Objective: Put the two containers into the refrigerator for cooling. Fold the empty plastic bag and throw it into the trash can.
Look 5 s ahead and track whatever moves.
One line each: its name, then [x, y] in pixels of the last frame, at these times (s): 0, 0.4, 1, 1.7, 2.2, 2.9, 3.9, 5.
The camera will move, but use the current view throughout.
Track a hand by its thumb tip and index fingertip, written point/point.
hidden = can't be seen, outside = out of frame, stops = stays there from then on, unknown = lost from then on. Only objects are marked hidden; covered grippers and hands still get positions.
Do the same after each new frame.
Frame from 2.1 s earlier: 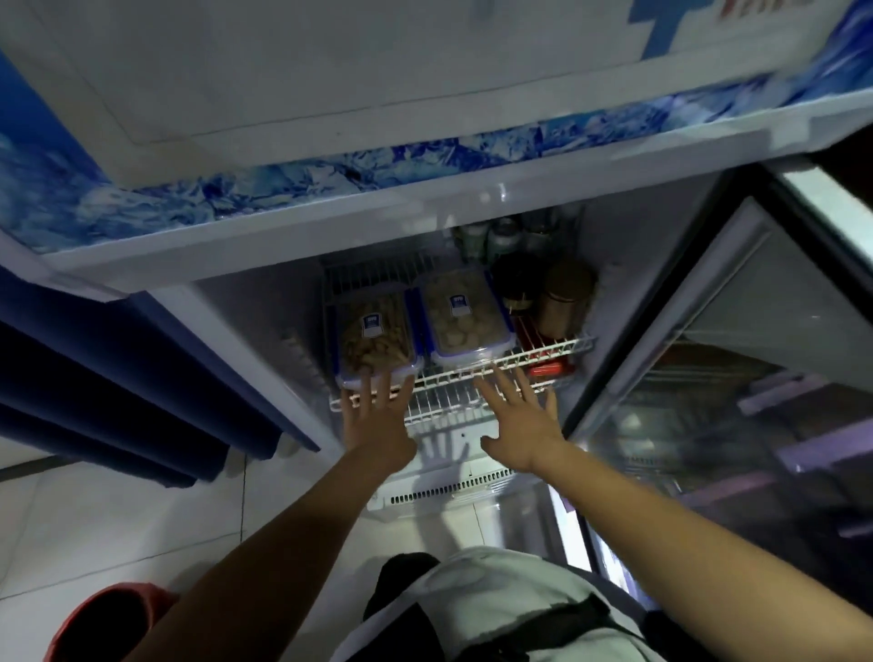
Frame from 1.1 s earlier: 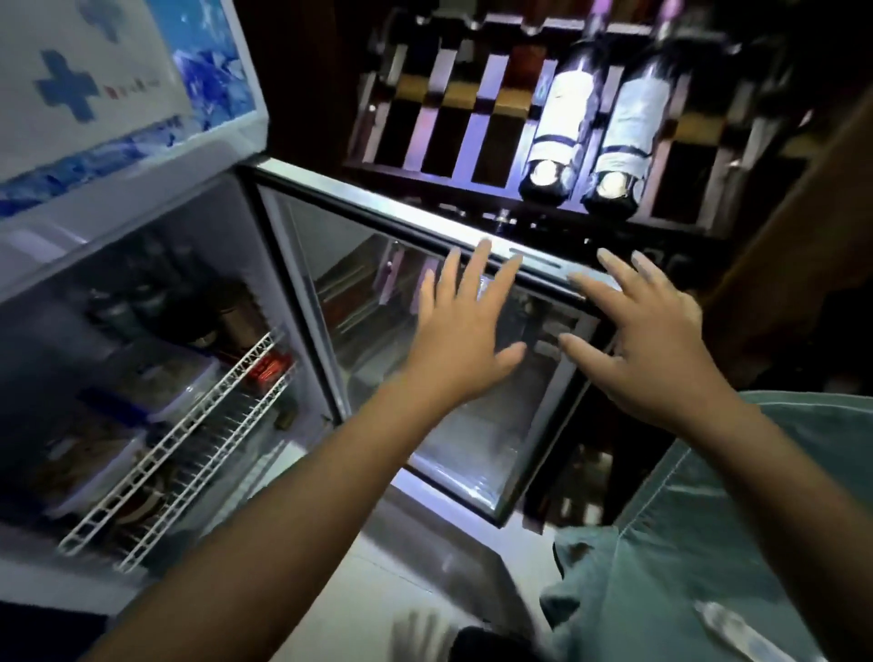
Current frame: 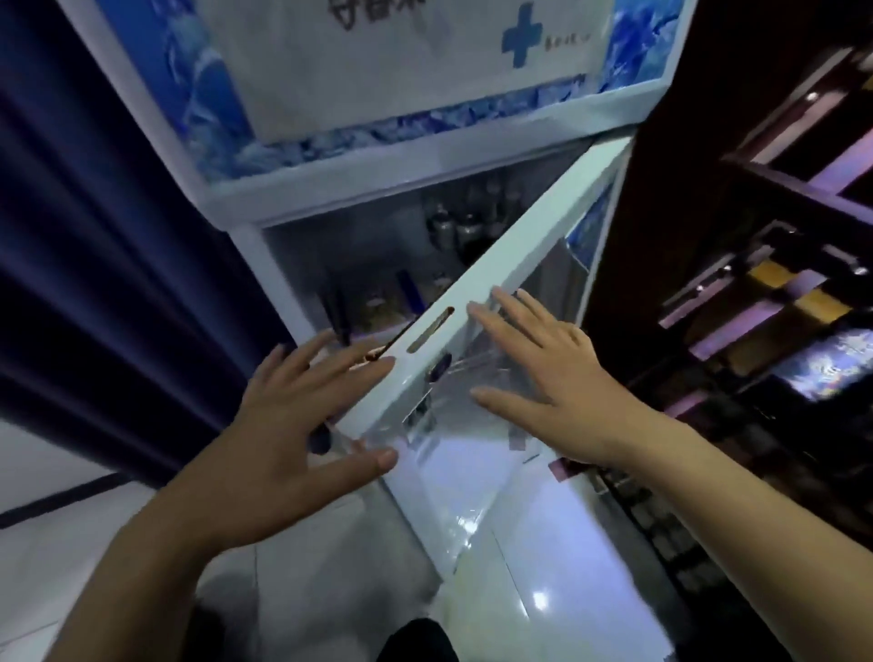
glass refrigerator door: [498, 355] [423, 309] [400, 289] [400, 289] hidden hidden hidden hidden
left hand: [388, 452]/[394, 349] [323, 382]/[302, 309] [321, 340]/[298, 268] outside outside unknown
right hand: [471, 385]/[468, 298] [366, 318]/[379, 248] [368, 313]/[376, 256] [270, 581]/[241, 529] outside unknown

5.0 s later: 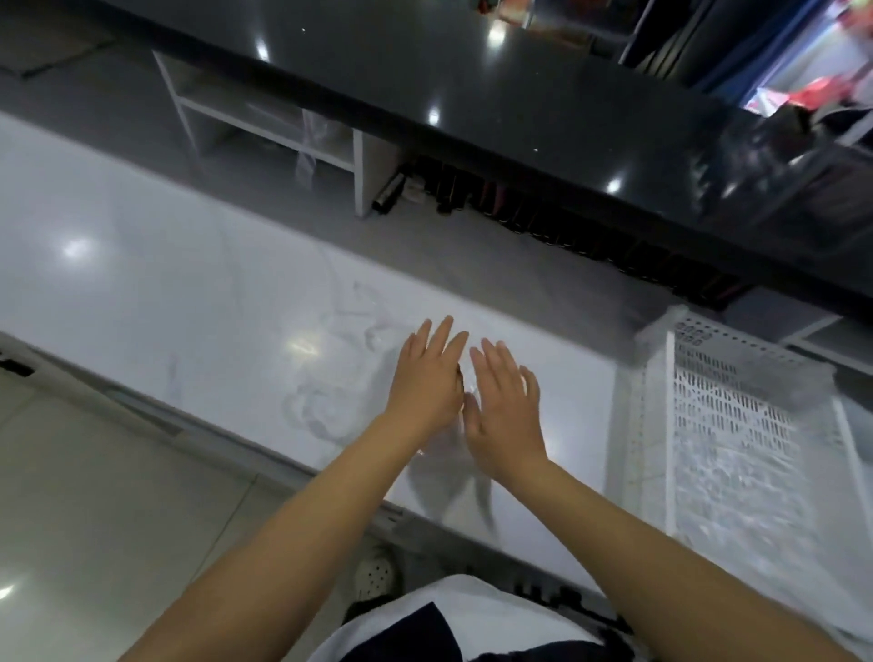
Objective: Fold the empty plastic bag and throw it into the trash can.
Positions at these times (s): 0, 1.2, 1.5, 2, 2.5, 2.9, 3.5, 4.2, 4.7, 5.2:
clear plastic bag: [389, 382] [431, 391] [431, 385] [428, 385] [441, 388] [441, 388] [441, 388] [441, 388] [441, 388] hidden
clear plastic bag: [743, 512] [743, 512] [743, 512] [743, 512] [743, 512] [743, 512] [716, 500] [804, 472] [534, 377] [432, 387]
left hand: [456, 365]/[460, 324] [433, 373]/[409, 333] [403, 368]/[387, 331] [420, 386]/[404, 345] [449, 378]/[437, 334] [707, 496]/[705, 429] [709, 462]/[729, 423] [747, 400]/[725, 307] [462, 403]/[461, 372] [394, 305]/[405, 283]
right hand: [469, 389]/[474, 349] [471, 367]/[500, 332] [485, 362]/[507, 331] [469, 423]/[499, 378] [494, 429]/[522, 379] [800, 540]/[790, 474] outside/[836, 564] [808, 378]/[803, 381] [598, 315]/[605, 322] [498, 414]/[499, 426]

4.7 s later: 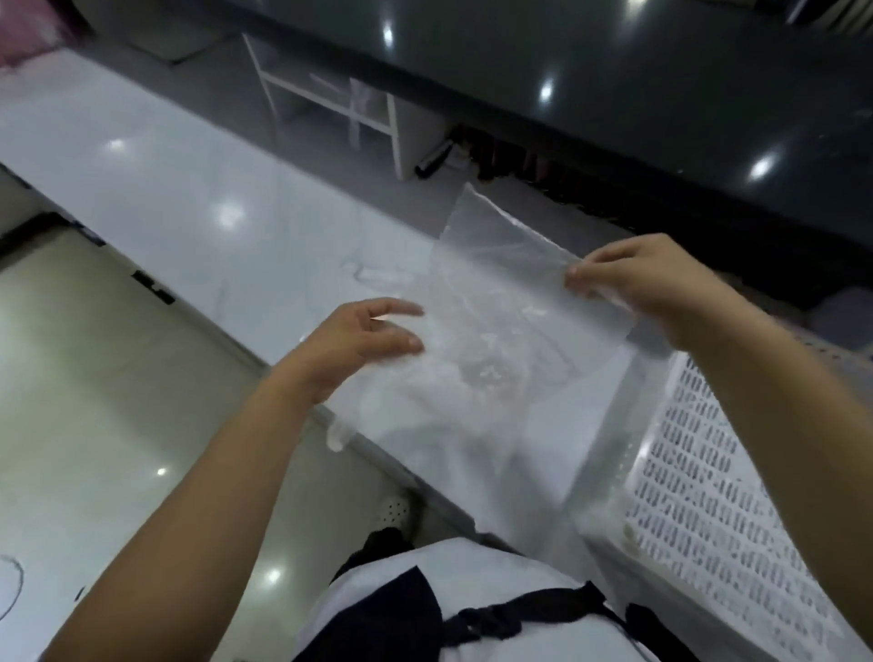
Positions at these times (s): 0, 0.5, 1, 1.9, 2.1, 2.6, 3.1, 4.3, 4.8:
clear plastic bag: [491, 334] [423, 341] [413, 352] [397, 327] [428, 340] [421, 336] [408, 332] [379, 361] [407, 366]
left hand: [412, 348]/[420, 320] [400, 261]/[417, 243] [421, 340]/[428, 310] [419, 343]/[448, 320] [447, 319]/[453, 285] [407, 299]/[398, 263] [429, 286]/[444, 259] [405, 391]/[432, 368] [384, 381]/[408, 355]
right hand: [561, 277]/[566, 285] [476, 375]/[474, 386] [441, 335]/[469, 309] [460, 330]/[489, 303] [461, 338]/[490, 310] [457, 337]/[500, 312] [413, 358]/[452, 330] [417, 360]/[435, 338] [443, 369]/[468, 342]

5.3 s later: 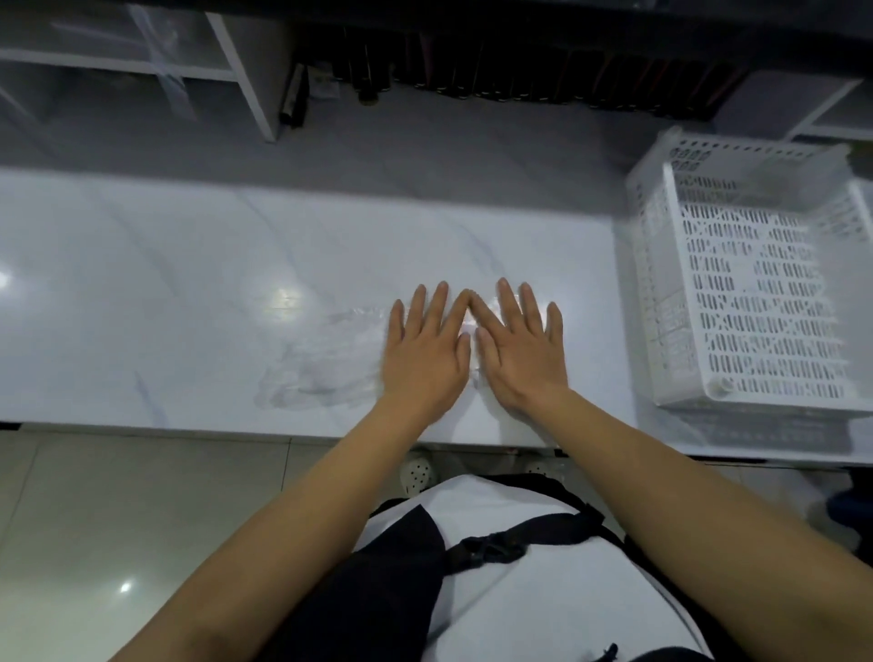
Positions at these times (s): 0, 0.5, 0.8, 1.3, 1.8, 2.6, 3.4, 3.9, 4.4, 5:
clear plastic bag: [409, 355] [424, 344] [421, 345] [424, 345] [425, 345] [494, 280] [620, 452] outside outside outside
left hand: [463, 332]/[458, 291] [386, 340]/[367, 297] [364, 343]/[342, 297] [438, 327]/[443, 293] [440, 324]/[449, 307] [461, 261]/[465, 233] [567, 356]/[593, 364] [846, 559]/[854, 492] outside outside
right hand: [485, 327]/[480, 290] [495, 327]/[503, 287] [494, 327]/[504, 286] [493, 326]/[503, 286] [491, 326]/[506, 282] [533, 261]/[521, 246] [652, 391]/[644, 366] outside outside outside

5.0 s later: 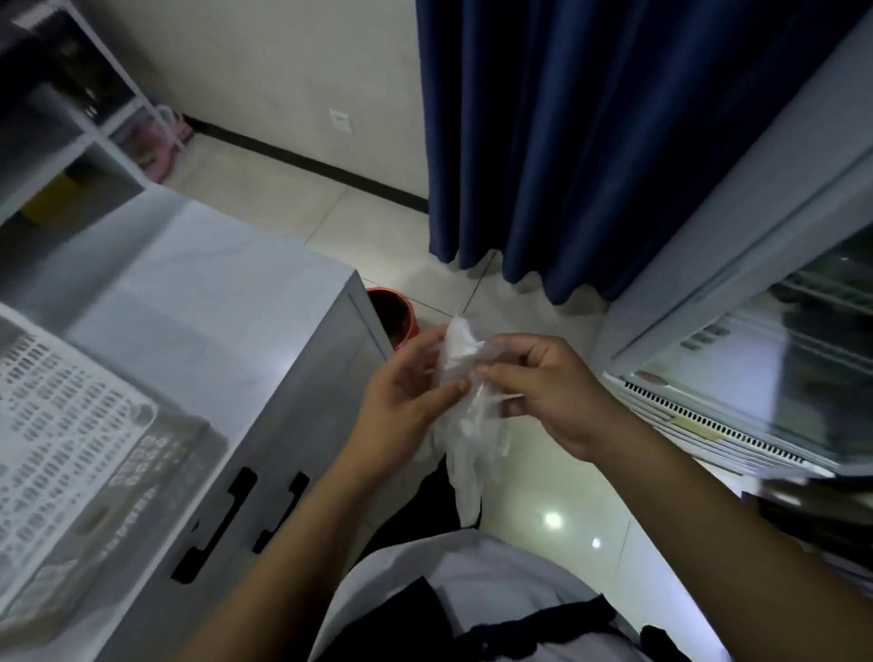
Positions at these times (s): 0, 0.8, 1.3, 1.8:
clear plastic bag: [468, 396] [438, 216] [422, 198] [394, 287]
left hand: [466, 377]/[462, 327] [432, 218]/[429, 199] [404, 202]/[402, 191] [391, 287]/[386, 288]
right hand: [474, 366]/[464, 349] [444, 193]/[452, 203] [431, 190]/[427, 194] [443, 243]/[434, 247]

